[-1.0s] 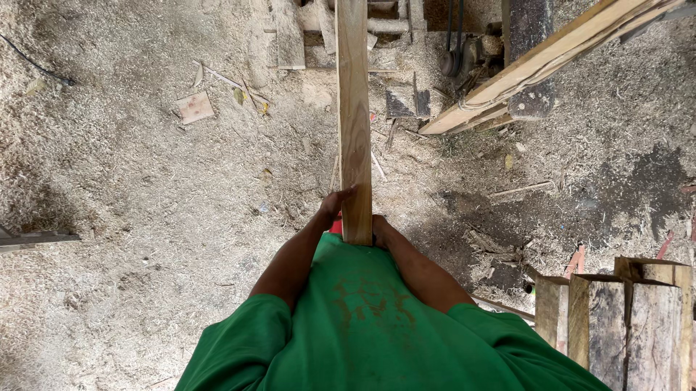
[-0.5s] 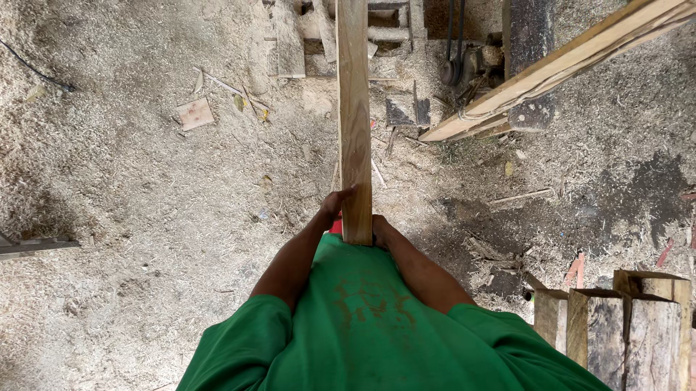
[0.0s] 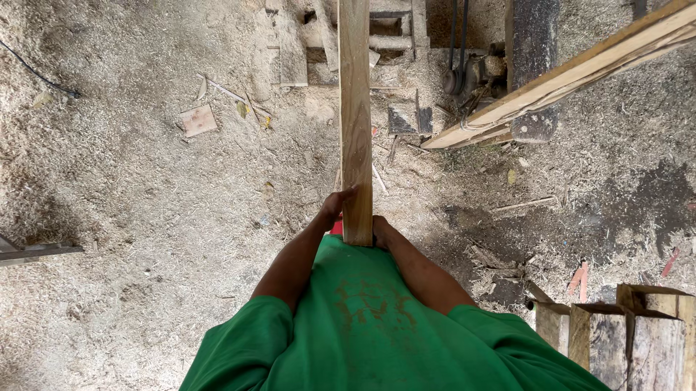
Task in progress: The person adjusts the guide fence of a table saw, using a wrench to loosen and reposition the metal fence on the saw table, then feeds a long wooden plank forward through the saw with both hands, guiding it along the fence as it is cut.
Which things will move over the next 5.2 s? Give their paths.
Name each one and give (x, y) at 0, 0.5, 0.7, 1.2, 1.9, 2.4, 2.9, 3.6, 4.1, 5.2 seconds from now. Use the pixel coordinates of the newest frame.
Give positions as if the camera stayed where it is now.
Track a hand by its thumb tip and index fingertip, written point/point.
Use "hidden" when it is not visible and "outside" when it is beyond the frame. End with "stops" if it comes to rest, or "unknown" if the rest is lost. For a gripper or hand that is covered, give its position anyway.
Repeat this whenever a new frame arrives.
long wooden plank: (356, 119) (356, 109) (356, 104) (356, 111) (357, 102) (356, 92) (356, 79) (356, 63) (355, 57) (357, 34)
left hand: (354, 187)/(357, 192) (355, 176)/(358, 184) (356, 171)/(357, 181) (356, 173)/(356, 188) (356, 176)/(356, 182) (354, 166)/(356, 170) (356, 150)/(358, 159) (355, 135)/(357, 146) (356, 130)/(355, 142) (356, 107)/(355, 118)
right hand: (360, 215)/(348, 218) (359, 205)/(346, 210) (356, 200)/(345, 206) (357, 203)/(348, 208) (360, 199)/(348, 204) (360, 189)/(349, 195) (358, 174)/(348, 180) (360, 160)/(349, 167) (358, 154)/(349, 161) (362, 130)/(348, 137)

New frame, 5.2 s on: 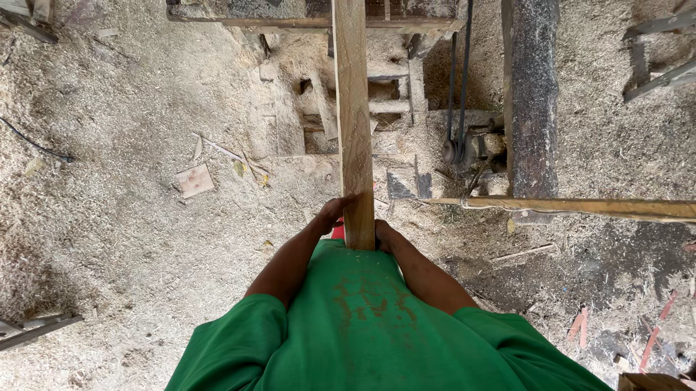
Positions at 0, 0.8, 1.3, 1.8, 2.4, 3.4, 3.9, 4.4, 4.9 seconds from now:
long wooden plank: (353, 123) (353, 105) (353, 95) (355, 88) outside stops
left hand: (354, 197)/(354, 200) (355, 175)/(357, 182) (355, 163)/(357, 172) (359, 151)/(357, 161) (256, 74)/(274, 92) outside outside outside outside
right hand: (361, 219)/(347, 224) (360, 201)/(346, 206) (359, 188)/(346, 193) (361, 177)/(348, 184) (263, 66)/(277, 75) outside outside outside outside

